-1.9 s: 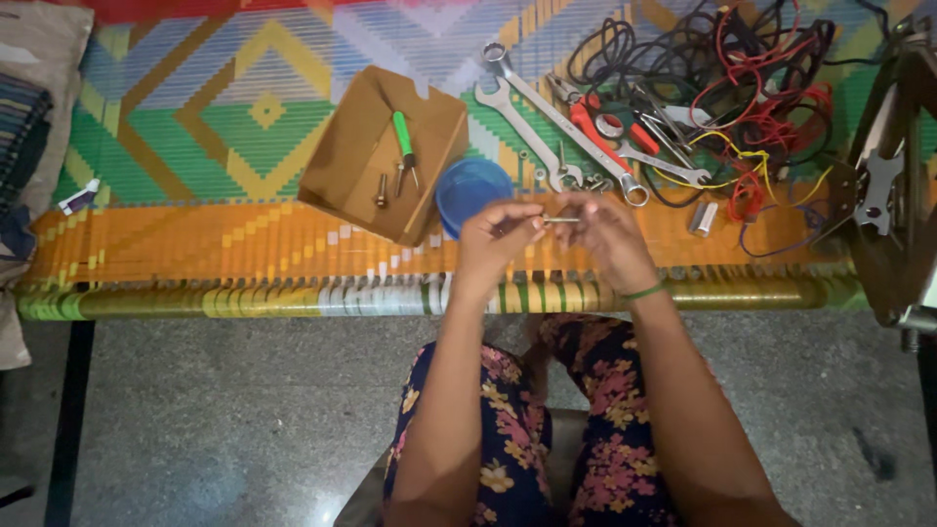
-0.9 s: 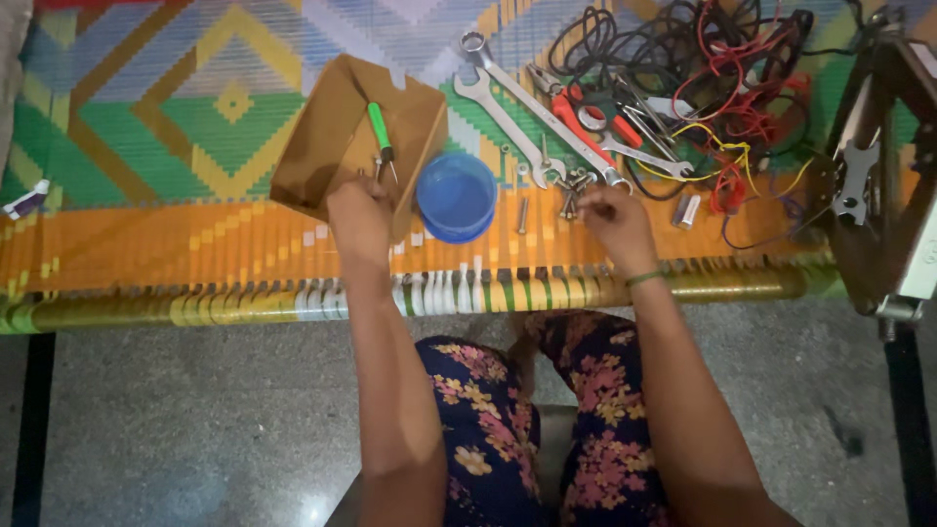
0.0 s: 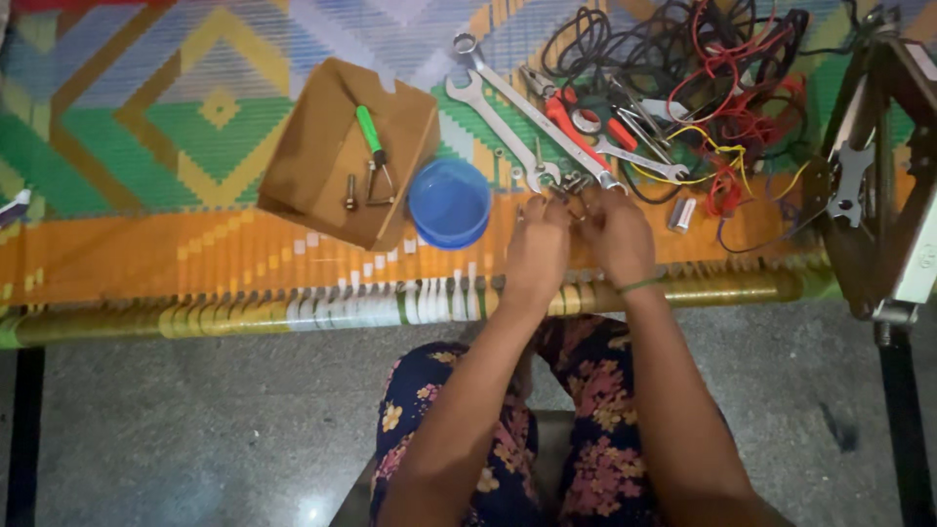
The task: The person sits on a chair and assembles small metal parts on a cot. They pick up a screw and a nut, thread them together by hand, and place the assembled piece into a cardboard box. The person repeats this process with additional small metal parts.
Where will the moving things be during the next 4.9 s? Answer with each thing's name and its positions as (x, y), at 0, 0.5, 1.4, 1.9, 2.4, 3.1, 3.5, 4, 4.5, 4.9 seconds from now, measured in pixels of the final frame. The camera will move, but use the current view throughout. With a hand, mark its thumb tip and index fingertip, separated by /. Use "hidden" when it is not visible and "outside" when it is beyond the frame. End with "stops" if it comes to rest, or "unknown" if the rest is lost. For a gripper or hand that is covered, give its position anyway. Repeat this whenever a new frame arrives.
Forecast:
long silver bolt: (557, 212) (553, 214) (564, 215) (561, 218) (563, 214) (563, 215) (545, 200) (543, 216) (532, 228) (535, 225)
small silver nut: hidden hidden (581, 211) (577, 216) (579, 208) (579, 209) (558, 193) (552, 214) (537, 226) (539, 219)
left hand: (559, 222)/(556, 211) (545, 217)/(546, 209) (555, 221)/(551, 211) (553, 223)/(550, 210) (554, 219)/(551, 210) (553, 220)/(554, 213) (541, 210)/(546, 202) (537, 229)/(543, 222) (532, 234)/(539, 227) (531, 234)/(538, 225)
right hand: (582, 223)/(591, 211) (582, 224)/(588, 216) (584, 217)/(579, 201) (579, 215)/(582, 213) (584, 218)/(579, 203) (603, 187)/(589, 216) (636, 173)/(594, 219) (621, 233)/(564, 217) (616, 217)/(562, 225) (614, 219)/(567, 237)

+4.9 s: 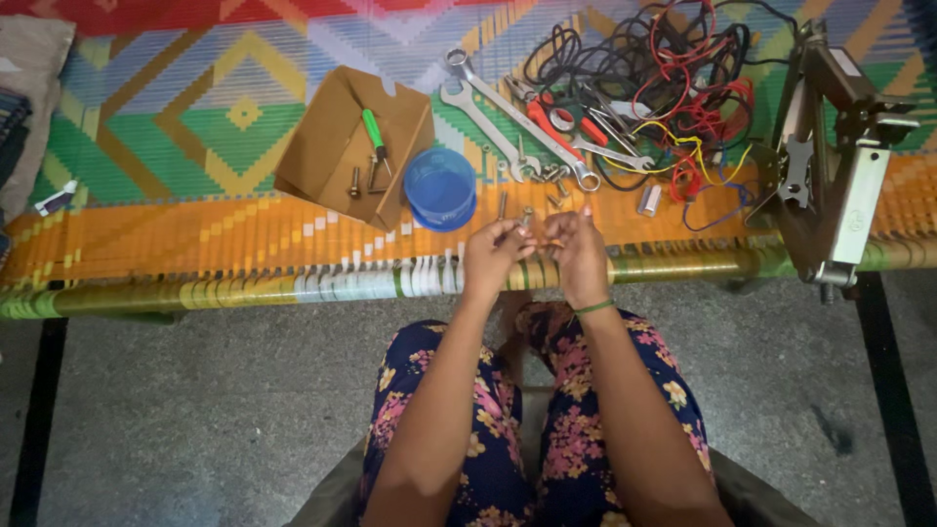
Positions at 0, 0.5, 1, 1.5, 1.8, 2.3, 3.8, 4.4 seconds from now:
right hand: (590, 208)/(550, 225) (587, 207)/(551, 219) (593, 206)/(557, 223) (598, 202)/(556, 235) (593, 204)/(564, 235) (607, 200)/(568, 231) (602, 204)/(554, 234) (605, 207)/(564, 229)

